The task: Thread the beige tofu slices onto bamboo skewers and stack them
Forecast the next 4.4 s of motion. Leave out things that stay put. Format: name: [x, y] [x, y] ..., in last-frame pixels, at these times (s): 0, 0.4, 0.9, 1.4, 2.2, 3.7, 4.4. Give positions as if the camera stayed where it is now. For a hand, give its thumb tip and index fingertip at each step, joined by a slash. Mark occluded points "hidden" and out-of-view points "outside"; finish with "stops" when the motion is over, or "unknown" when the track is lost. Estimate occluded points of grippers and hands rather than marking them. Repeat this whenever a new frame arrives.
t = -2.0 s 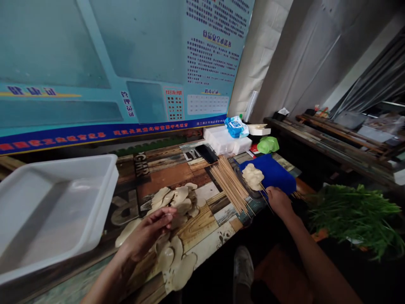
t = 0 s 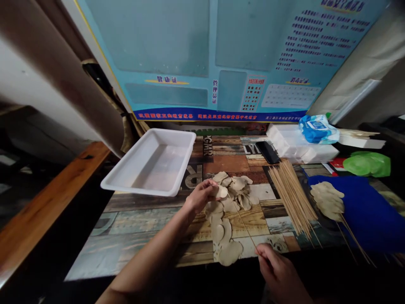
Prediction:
beige tofu slice: [220, 192] [222, 187] [227, 190] [227, 189] [242, 212] [237, 219] [237, 217]
beige tofu slice: hidden hidden hidden hidden hidden [220, 191] [230, 197]
left hand: [219, 186]/[216, 187] [218, 185]/[217, 184] [222, 189]/[223, 186] [223, 190]/[223, 186] [235, 205]/[234, 191] [220, 190]/[220, 186] [228, 199]/[228, 188]

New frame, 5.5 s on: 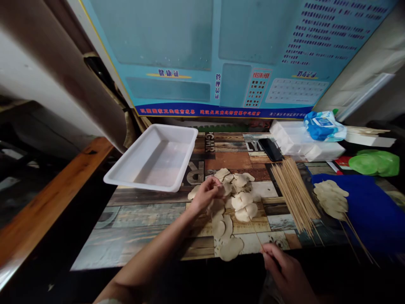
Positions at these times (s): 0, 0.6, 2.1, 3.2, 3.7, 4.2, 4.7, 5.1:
bamboo skewer: [250, 218] [242, 221] [241, 222] [259, 218] [254, 218] [247, 221] [246, 222] [243, 223]
beige tofu slice: [247, 213] [239, 217] [239, 217] [258, 219] [253, 220] [245, 225] stops
beige tofu slice: [242, 201] [232, 207] [234, 207] [254, 207] [249, 209] [242, 214] [241, 215] [238, 216]
beige tofu slice: hidden [223, 186] [231, 194] [250, 196] [244, 197] [237, 202] [236, 202] [232, 204]
left hand: [223, 188]/[221, 187] [221, 184]/[221, 182] [232, 197]/[229, 194] [220, 194]/[220, 194] [212, 203]/[214, 200] [215, 194]/[216, 196] [215, 187]/[213, 189] [219, 187]/[218, 187]
right hand: [265, 254]/[260, 256] [259, 255]/[255, 262] [258, 255]/[253, 261] [269, 248]/[264, 249] [267, 250]/[262, 253] [262, 254]/[257, 257] [261, 254]/[257, 259] [259, 256]/[255, 261]

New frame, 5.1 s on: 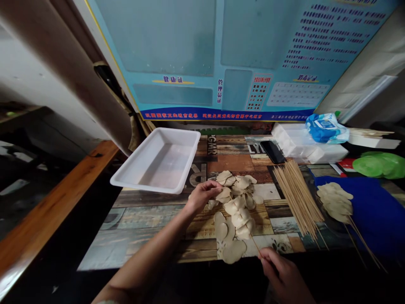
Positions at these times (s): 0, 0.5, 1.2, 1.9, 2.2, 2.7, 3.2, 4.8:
bamboo skewer: [246, 225] [248, 224] [246, 227] [246, 228] [246, 228] [246, 225] [248, 221] [338, 202]
beige tofu slice: [223, 195] [217, 193] [224, 187] [228, 187] [228, 191] [226, 191] [231, 194] hidden
left hand: [222, 189]/[221, 189] [216, 187]/[219, 188] [221, 184]/[219, 184] [223, 187]/[223, 186] [227, 192]/[227, 191] [224, 193]/[222, 189] [230, 197]/[228, 188] [226, 196]/[226, 194]
right hand: [262, 259]/[258, 264] [264, 258]/[260, 262] [262, 259]/[257, 264] [263, 257]/[258, 263] [263, 256]/[258, 262] [266, 254]/[257, 251] [267, 252]/[258, 247] unknown

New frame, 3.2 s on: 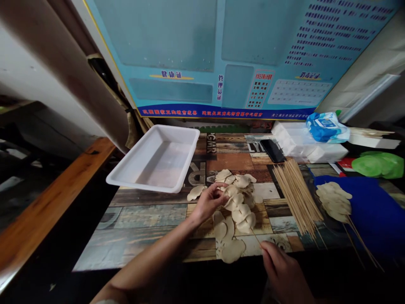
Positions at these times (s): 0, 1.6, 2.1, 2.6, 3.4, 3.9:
bamboo skewer: [247, 221] [337, 202] stops
beige tofu slice: hidden hidden hidden hidden [235, 199] [226, 191]
left hand: [229, 197]/[227, 188] [225, 196]/[226, 194] [225, 197]/[225, 195] [233, 207]/[234, 204] [233, 197]/[230, 196] [224, 189]/[223, 188]

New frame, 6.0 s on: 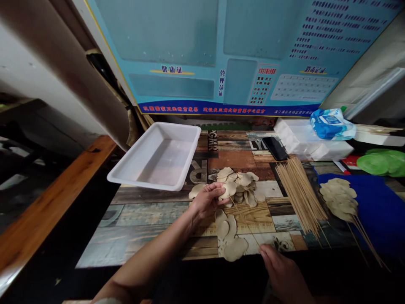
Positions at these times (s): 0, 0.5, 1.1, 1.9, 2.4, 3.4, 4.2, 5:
bamboo skewer: [246, 222] [246, 222] [253, 219] [248, 224] [247, 225] [247, 222] [254, 220] [244, 224]
beige tofu slice: [228, 190] [233, 192] [245, 207] [241, 213] [239, 213] [239, 210] [247, 207] [238, 213]
beige tofu slice: hidden hidden hidden [224, 188] [228, 186] [231, 192] [243, 199] [232, 204]
beige tofu slice: hidden hidden hidden hidden hidden hidden [215, 191] [225, 188]
left hand: [226, 190]/[225, 187] [231, 194]/[229, 191] [233, 200]/[234, 194] [222, 185]/[220, 187] [224, 186]/[223, 185] [229, 194]/[227, 189] [218, 184]/[218, 183] [222, 187]/[224, 185]
right hand: [266, 254]/[256, 251] [263, 254]/[255, 254] [266, 250]/[259, 254] [267, 257]/[259, 262] [266, 256]/[257, 256] [266, 254]/[258, 252] [272, 252]/[262, 253] [265, 257]/[257, 260]

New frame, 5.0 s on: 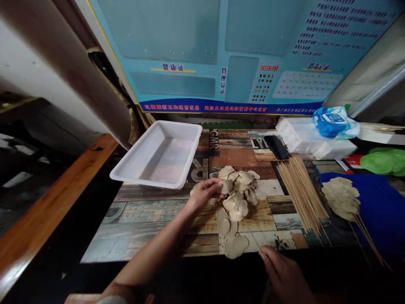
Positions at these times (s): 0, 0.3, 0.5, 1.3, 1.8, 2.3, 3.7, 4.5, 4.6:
bamboo skewer: [245, 222] [245, 222] [245, 222] [246, 217] [244, 216] [243, 216] [255, 216] [242, 223] [241, 224]
beige tofu slice: [239, 211] [239, 211] [239, 211] [240, 208] [239, 206] [238, 209] [253, 213] [242, 220] [241, 221]
beige tofu slice: [234, 202] [234, 202] [233, 202] [235, 199] [234, 197] [240, 200] [249, 205] [237, 212] [236, 214]
beige tofu slice: [226, 186] [229, 187] [227, 185] [230, 189] [229, 189] [234, 193] [246, 197] [233, 206] [231, 207]
left hand: [223, 185]/[225, 183] [224, 186]/[226, 185] [224, 185]/[225, 183] [228, 190]/[227, 189] [227, 188]/[229, 186] [233, 196]/[236, 193] [229, 196]/[227, 195] [220, 182]/[217, 183] [221, 183]/[218, 183]
right hand: [266, 254]/[258, 258] [266, 254]/[257, 257] [267, 255]/[257, 255] [265, 249]/[257, 246] [263, 249]/[256, 247] [260, 247]/[254, 253] [265, 244]/[259, 249] [262, 253]/[252, 255] [261, 254]/[251, 256]

